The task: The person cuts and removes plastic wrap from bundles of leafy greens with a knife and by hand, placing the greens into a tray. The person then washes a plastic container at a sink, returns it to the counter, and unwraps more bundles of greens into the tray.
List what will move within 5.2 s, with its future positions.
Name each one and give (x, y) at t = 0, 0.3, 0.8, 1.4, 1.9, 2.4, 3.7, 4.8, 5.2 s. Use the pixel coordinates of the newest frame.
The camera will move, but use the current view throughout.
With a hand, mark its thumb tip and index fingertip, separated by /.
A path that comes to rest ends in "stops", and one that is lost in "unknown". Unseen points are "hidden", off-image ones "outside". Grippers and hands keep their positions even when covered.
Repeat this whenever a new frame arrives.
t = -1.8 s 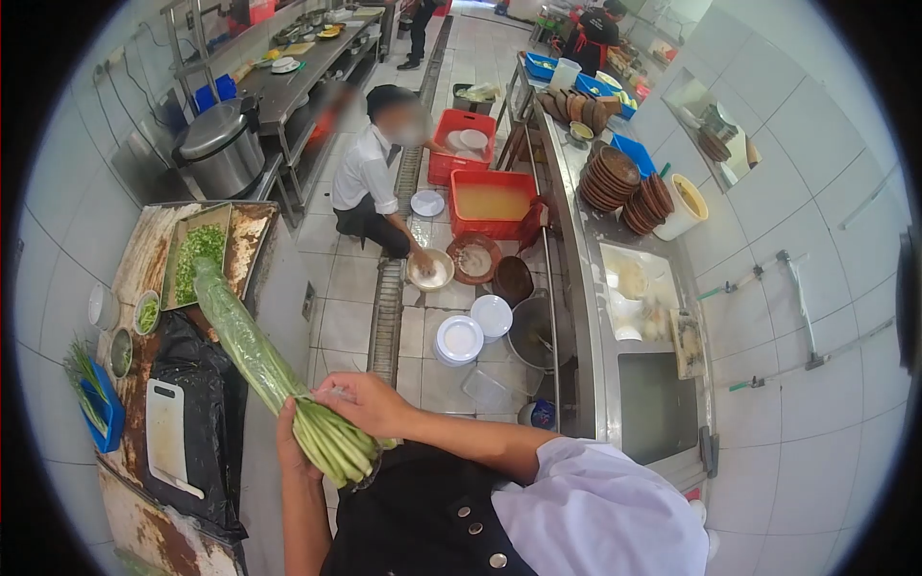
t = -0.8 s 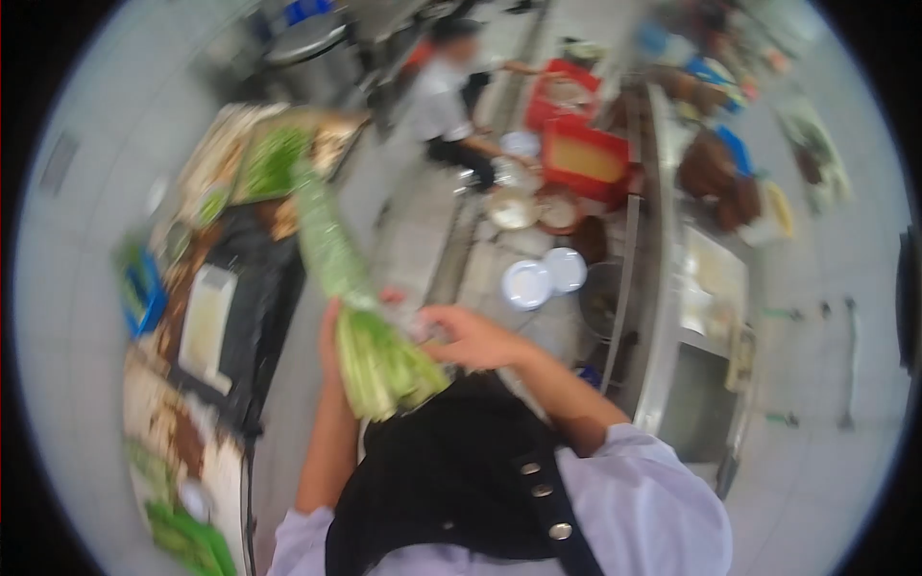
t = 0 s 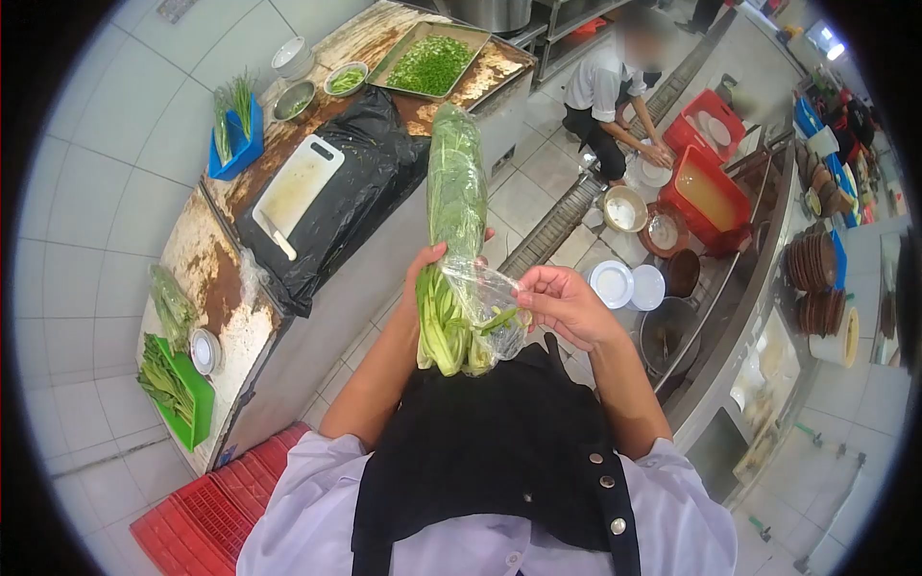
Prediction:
bunch of leafy greens: (457, 242) (443, 257) (378, 299) (225, 457) (237, 530) (233, 515) (179, 488) (207, 496) (195, 479)
clear plastic wrap sleeve: (458, 209) (451, 221) (357, 264) (203, 455) (223, 532) (215, 511) (168, 484) (199, 468) (179, 457)
left hand: (438, 243)/(487, 235) (419, 246)/(476, 237) (362, 303)/(403, 275) (226, 457)/(232, 431) (238, 533)/(235, 511) (227, 521)/(232, 501) (180, 492)/(182, 477) (213, 519)/(224, 507) (206, 508)/(212, 492)
right hand: (522, 297)/(516, 294) (516, 286)/(516, 279) (435, 338)/(432, 328) (272, 503)/(247, 482) (239, 522)/(221, 506) (232, 515)/(228, 507) (201, 470)/(203, 472) (147, 424)/(143, 416) (181, 474)/(170, 453)

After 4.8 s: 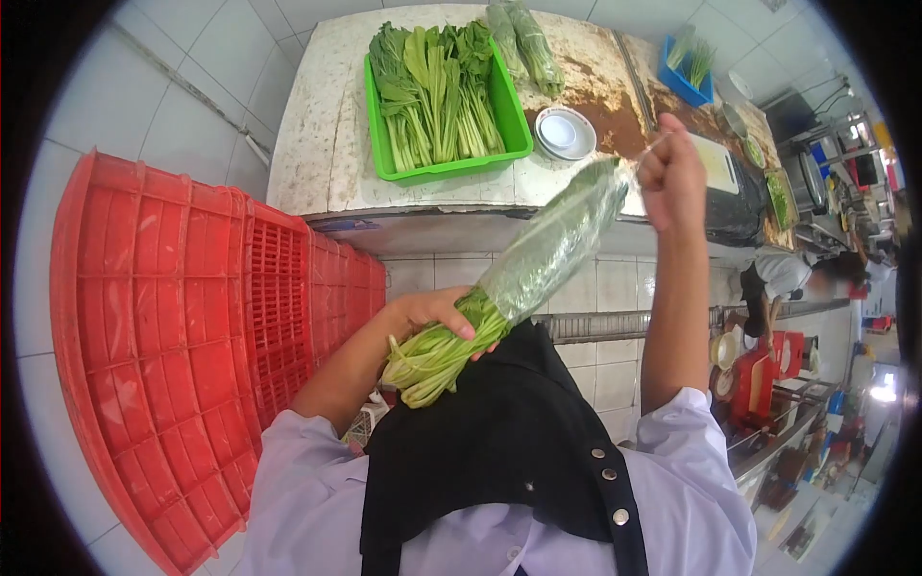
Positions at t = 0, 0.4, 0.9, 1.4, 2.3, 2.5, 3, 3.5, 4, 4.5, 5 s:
bunch of leafy greens: (501, 288) (501, 244) (534, 255) (527, 230) (607, 197) (613, 194) (601, 197) (573, 198) (565, 179) (385, 17) (419, 85)
clear plastic wrap sleeve: (555, 242) (530, 187) (581, 211) (589, 172) (665, 156) (669, 155) (664, 175) (636, 178) (682, 179) (715, 200) (711, 213)
left hand: (469, 337)/(501, 329) (471, 306)/(498, 288) (517, 292)/(529, 285) (514, 246)/(533, 249) (607, 227)/(603, 210) (614, 217)/(607, 197) (586, 203)/(578, 175) (558, 208)/(555, 180) (538, 193)/(532, 160) (445, 19)/(425, 24) (413, 82)/(399, 89)
right hand: (663, 133)/(661, 118) (554, 218)/(571, 175) (615, 215)/(610, 220) (641, 129)/(641, 140) (697, 185)/(687, 166) (683, 181)/(686, 185) (664, 188)/(662, 185) (628, 174)/(632, 185) (721, 164)/(719, 169) (735, 202)/(728, 197) (739, 219)/(732, 218)

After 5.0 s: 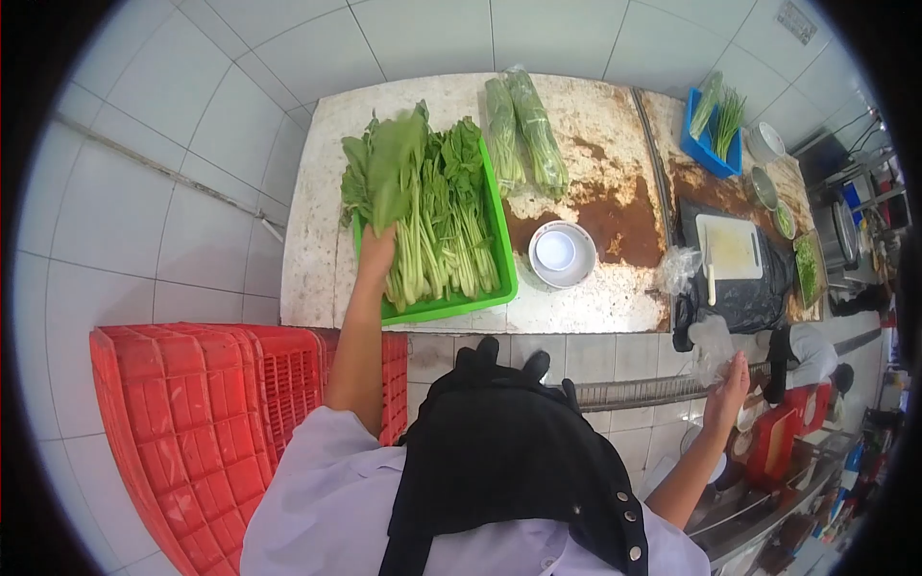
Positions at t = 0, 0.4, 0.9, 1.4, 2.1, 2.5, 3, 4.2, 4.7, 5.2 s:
bunch of leafy greens: (406, 209) (411, 211) (430, 206) (430, 206) (430, 206) (430, 206) (430, 206) (430, 206) hidden hidden
clear plastic wrap sleeve: (709, 350) (685, 354) (649, 336) (643, 370) (632, 407) (651, 400) (613, 365) (708, 414) hidden hidden
left hand: (393, 220)/(385, 216) (396, 233)/(388, 220) (390, 229)/(376, 225) (385, 203)/(368, 177) (409, 159)/(406, 147) (324, 71)/(317, 70) (412, 221)/(421, 214) (683, 284)/(694, 272) (680, 287)/(680, 269) (813, 343)/(815, 334)
right hand: (738, 360)/(731, 357) (717, 359)/(711, 359) (678, 331)/(673, 349) (661, 354)/(657, 367) (644, 413)/(644, 415) (662, 402)/(661, 405) (628, 369)/(630, 375) (704, 412)/(706, 408) (747, 371)/(722, 356) (713, 485)/(705, 489)

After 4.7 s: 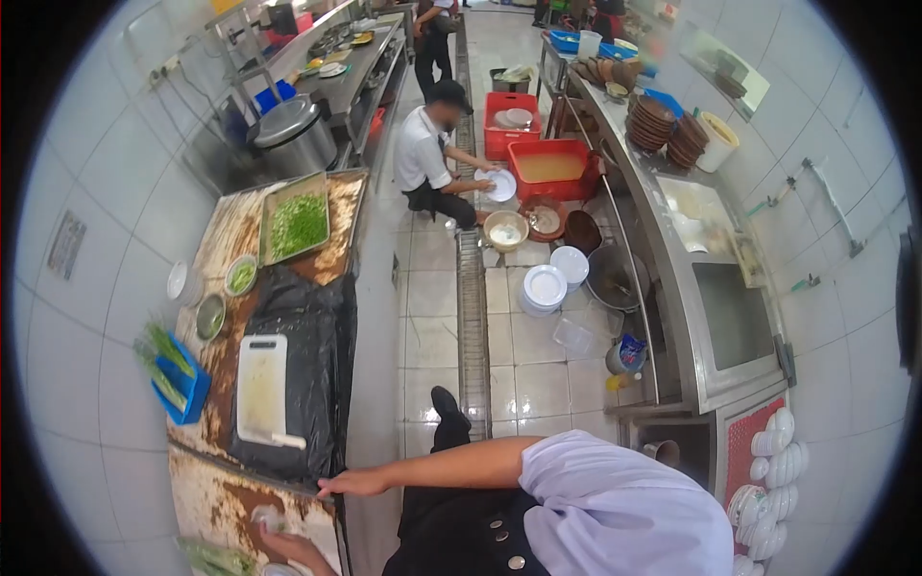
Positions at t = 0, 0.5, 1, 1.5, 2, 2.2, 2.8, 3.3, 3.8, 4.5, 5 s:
empty blue plastic container: (664, 102) (664, 102) (664, 102) (664, 102) (660, 99) (654, 86) (636, 24) (638, 75) (753, 288) (730, 300) (729, 314)
left hand: (277, 526)/(263, 520) (318, 286)/(312, 277) (437, 218)/(433, 217) (465, 179)/(465, 183) (468, 189)/(463, 198) (472, 184)/(468, 192) (453, 199)/(452, 204) (415, 233)/(415, 242) (472, 269)/(471, 278) (539, 312)/(529, 319) (664, 285)/(655, 288)
right hand: (324, 483)/(322, 498) (564, 333)/(571, 337) (557, 287)/(556, 294) (607, 79)/(609, 77) (667, 124)/(669, 128) (665, 108)/(665, 108) (650, 53)/(647, 48) (664, 124)/(674, 126) (748, 320)/(744, 320) (703, 335)/(703, 331) (696, 336)/(698, 341)

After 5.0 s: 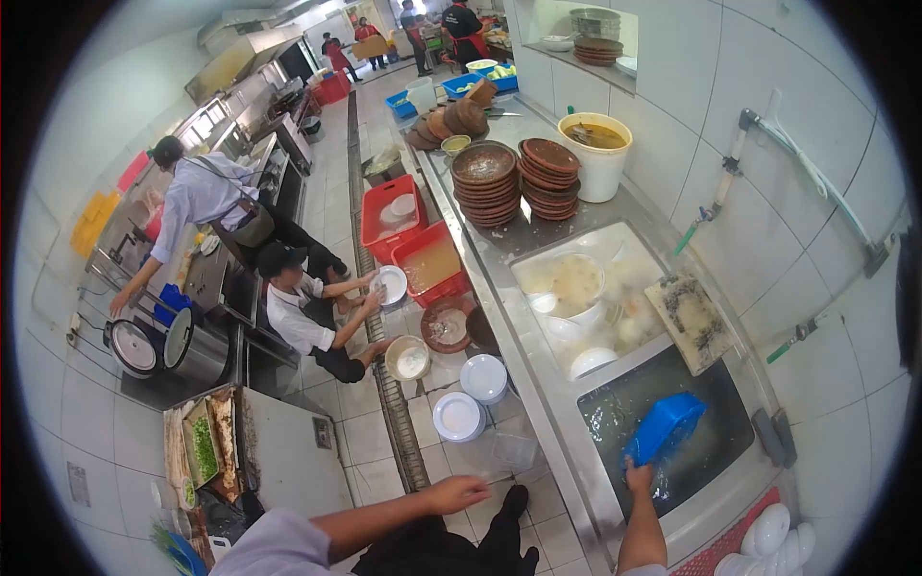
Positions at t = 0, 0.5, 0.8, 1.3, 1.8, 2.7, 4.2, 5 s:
empty blue plastic container: (666, 429) (651, 433) (658, 433) (666, 437) (650, 451) (664, 473) outside outside
left hand: (488, 496)/(484, 494) (608, 447)/(605, 439) (617, 446)/(611, 441) (625, 441)/(620, 436) (608, 454)/(607, 451) (623, 477)/(617, 487) unknown
right hand: (628, 458)/(636, 458) (629, 454)/(635, 455) (633, 456)/(637, 462) (672, 456)/(695, 446) (680, 455)/(690, 452) (607, 475)/(651, 425) outside outside

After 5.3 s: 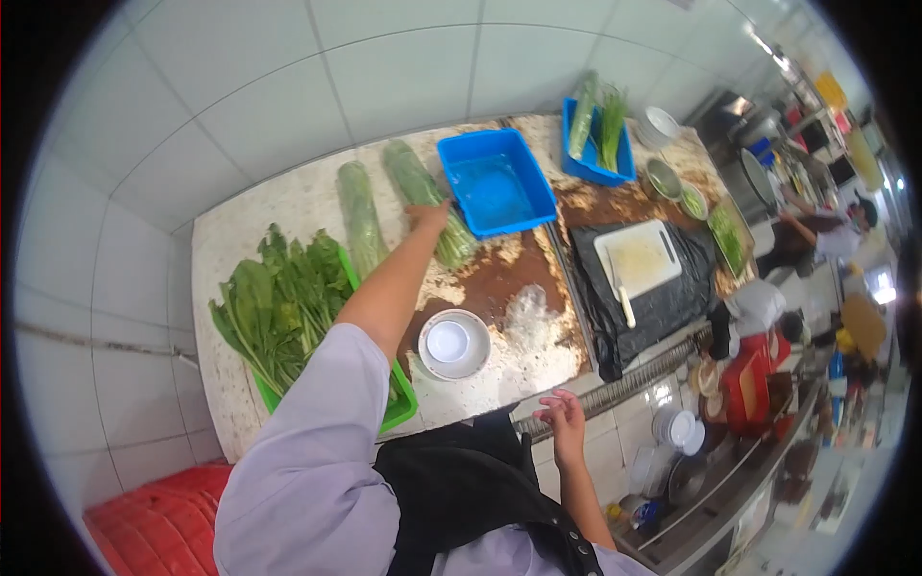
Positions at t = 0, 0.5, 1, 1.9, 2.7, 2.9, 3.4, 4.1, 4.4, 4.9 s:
plastic-wrapped bundle of greens: (428, 202) (404, 191) (389, 324) (582, 446) (669, 553) (675, 571) (650, 536) (605, 532) (615, 540) (605, 485)
white-handled knife: (622, 292) (622, 292) (629, 285) (589, 529) outside outside (631, 565) (601, 549) (597, 542) (604, 534)
left hand: (446, 200)/(404, 211) (395, 198)/(417, 204) (400, 345)/(431, 332) (533, 416)/(597, 405) (640, 563)/(681, 508) outside/(687, 518) (636, 527)/(660, 496) (594, 534)/(617, 461) (594, 538)/(626, 495) (596, 499)/(615, 473)
right hand: (555, 402)/(553, 394) (610, 332)/(614, 326) (627, 305)/(633, 303) (592, 550)/(594, 539) outside outside outside/(631, 571) (594, 568)/(594, 557) (590, 566)/(588, 557) (594, 551)/(601, 540)

